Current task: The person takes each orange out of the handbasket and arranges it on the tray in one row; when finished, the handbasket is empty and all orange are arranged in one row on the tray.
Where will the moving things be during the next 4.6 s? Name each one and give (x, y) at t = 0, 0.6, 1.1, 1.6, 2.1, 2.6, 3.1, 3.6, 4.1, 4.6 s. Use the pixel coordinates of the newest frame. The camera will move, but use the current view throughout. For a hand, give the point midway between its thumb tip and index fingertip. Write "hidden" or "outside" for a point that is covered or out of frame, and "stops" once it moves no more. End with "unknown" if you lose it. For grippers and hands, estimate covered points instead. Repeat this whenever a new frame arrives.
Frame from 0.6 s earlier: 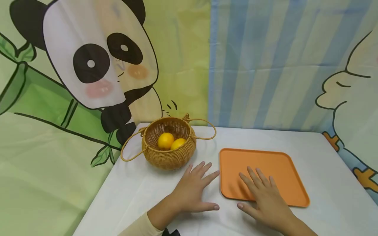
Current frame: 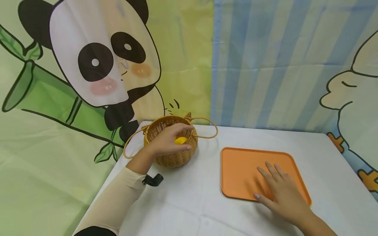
yellow orange: (181, 142) (181, 143) (182, 142) (180, 131) (201, 127) (235, 151) (240, 166) (238, 166) stops
left hand: (191, 139) (182, 143) (184, 142) (180, 131) (203, 127) (238, 151) (243, 167) stops
right hand: (256, 183) (286, 179) (289, 185) unknown

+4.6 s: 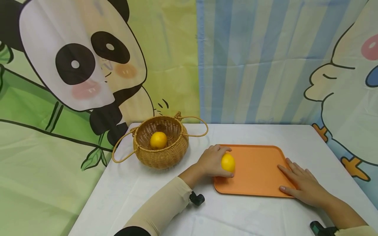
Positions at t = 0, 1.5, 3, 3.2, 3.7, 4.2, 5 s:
yellow orange: (158, 140) (158, 140) (166, 132) (168, 127) (185, 121) (231, 138) (270, 164)
left hand: (231, 163) (176, 125) (168, 132) (170, 124) (183, 117) (228, 136) (270, 162)

